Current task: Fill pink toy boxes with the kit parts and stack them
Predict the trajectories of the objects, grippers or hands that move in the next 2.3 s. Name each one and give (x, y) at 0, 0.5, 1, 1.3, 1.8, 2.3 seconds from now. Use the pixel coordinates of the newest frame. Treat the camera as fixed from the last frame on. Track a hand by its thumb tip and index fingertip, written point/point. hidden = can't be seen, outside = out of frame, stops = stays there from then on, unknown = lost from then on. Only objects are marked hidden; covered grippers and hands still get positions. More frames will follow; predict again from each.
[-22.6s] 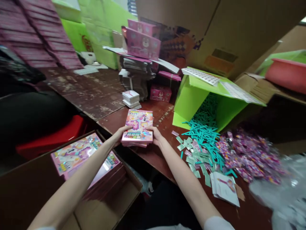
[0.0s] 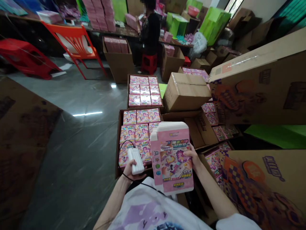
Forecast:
white power bank with black cable: (135, 160) (161, 159) (186, 159) (187, 158) (177, 157) (178, 158)
bundle of flat pink box blanks: (172, 158) (125, 182) (146, 172) (155, 161) hidden hidden
right hand: (184, 152)/(181, 142) (158, 213)/(151, 167) (208, 142)/(197, 133) (182, 133)/(182, 132) (174, 146)/(172, 138) (174, 146)/(173, 138)

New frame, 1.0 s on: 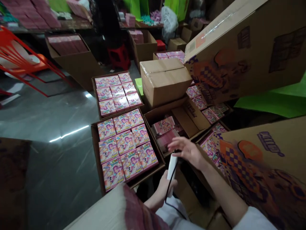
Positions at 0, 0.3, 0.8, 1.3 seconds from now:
white power bank with black cable: (172, 168) (175, 164) (167, 162) (168, 163)
bundle of flat pink box blanks: (117, 212) (134, 186) hidden hidden
left hand: (177, 184)/(175, 177) (173, 176)/(172, 164) (167, 169)/(167, 163) (167, 170)/(168, 163)
right hand: (185, 153)/(172, 140) (170, 131)/(170, 129) (168, 144)/(164, 136) (168, 144)/(165, 136)

